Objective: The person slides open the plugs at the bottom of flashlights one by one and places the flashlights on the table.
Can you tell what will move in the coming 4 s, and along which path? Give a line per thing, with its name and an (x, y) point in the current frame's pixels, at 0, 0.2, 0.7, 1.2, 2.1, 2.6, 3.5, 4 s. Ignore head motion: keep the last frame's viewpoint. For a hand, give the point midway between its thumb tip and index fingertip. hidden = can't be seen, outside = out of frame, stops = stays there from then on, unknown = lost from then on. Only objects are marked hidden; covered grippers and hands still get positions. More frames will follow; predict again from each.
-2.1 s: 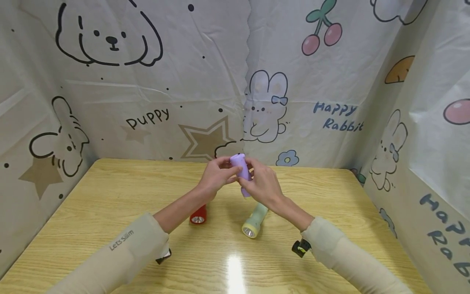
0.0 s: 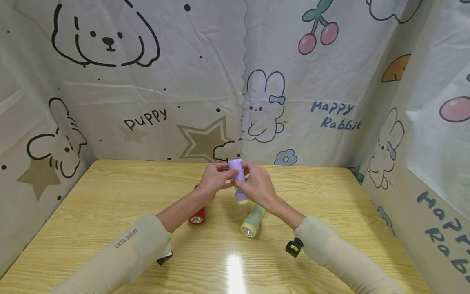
purple flashlight: (239, 180) (239, 181) (238, 183) (238, 186) (237, 188) (237, 188) (235, 192) (235, 194)
left hand: (232, 168) (232, 168) (232, 170) (231, 174) (231, 175) (230, 175) (228, 179) (228, 180)
right hand: (232, 174) (233, 174) (232, 176) (231, 179) (232, 181) (231, 181) (229, 185) (228, 187)

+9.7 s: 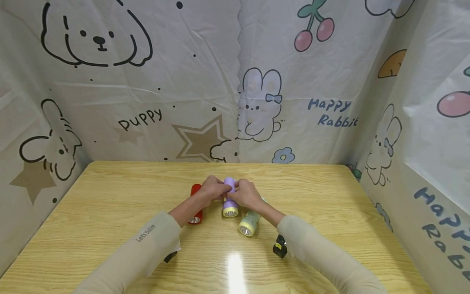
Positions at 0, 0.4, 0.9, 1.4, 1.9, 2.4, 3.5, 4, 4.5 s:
right hand: (225, 192) (226, 193) (227, 193) (227, 192) (227, 193) (227, 193) (234, 182) (237, 180) (242, 179)

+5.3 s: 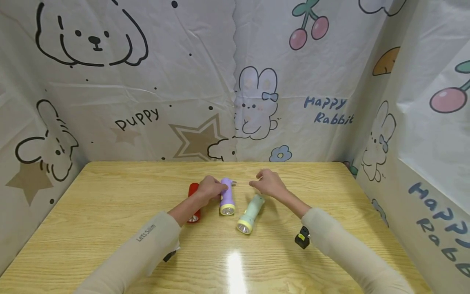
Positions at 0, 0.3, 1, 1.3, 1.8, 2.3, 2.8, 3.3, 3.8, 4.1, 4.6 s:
right hand: (248, 179) (251, 182) (253, 194) (253, 197) (250, 200) (249, 200) (250, 197) stops

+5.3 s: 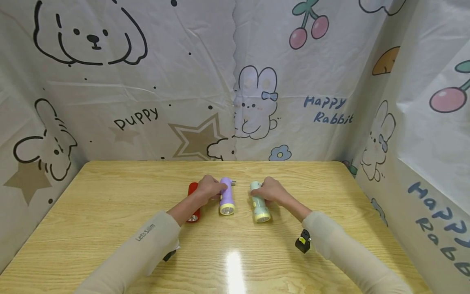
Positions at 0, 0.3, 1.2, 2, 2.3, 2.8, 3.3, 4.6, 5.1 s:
mint green flashlight: (259, 202) (259, 201) (261, 200) (262, 194) (262, 192) (262, 190) (261, 189) (261, 182) (259, 181)
left hand: (219, 186) (219, 186) (219, 186) (218, 186) (218, 182) (217, 177) (218, 168) (231, 163) (238, 163)
right hand: (250, 192) (250, 193) (251, 192) (253, 186) (251, 185) (249, 181) (248, 180) (248, 173) (246, 172)

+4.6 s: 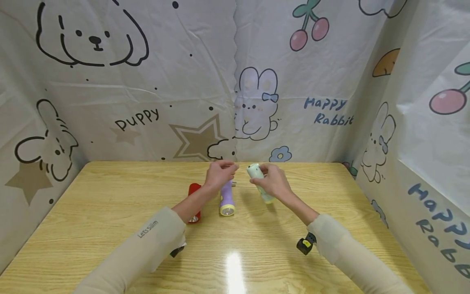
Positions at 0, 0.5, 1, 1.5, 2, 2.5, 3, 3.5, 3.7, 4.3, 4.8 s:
mint green flashlight: (261, 183) (259, 182) (258, 180) (258, 179) (258, 176) stops
left hand: (232, 164) (239, 164) (240, 165) (242, 163) stops

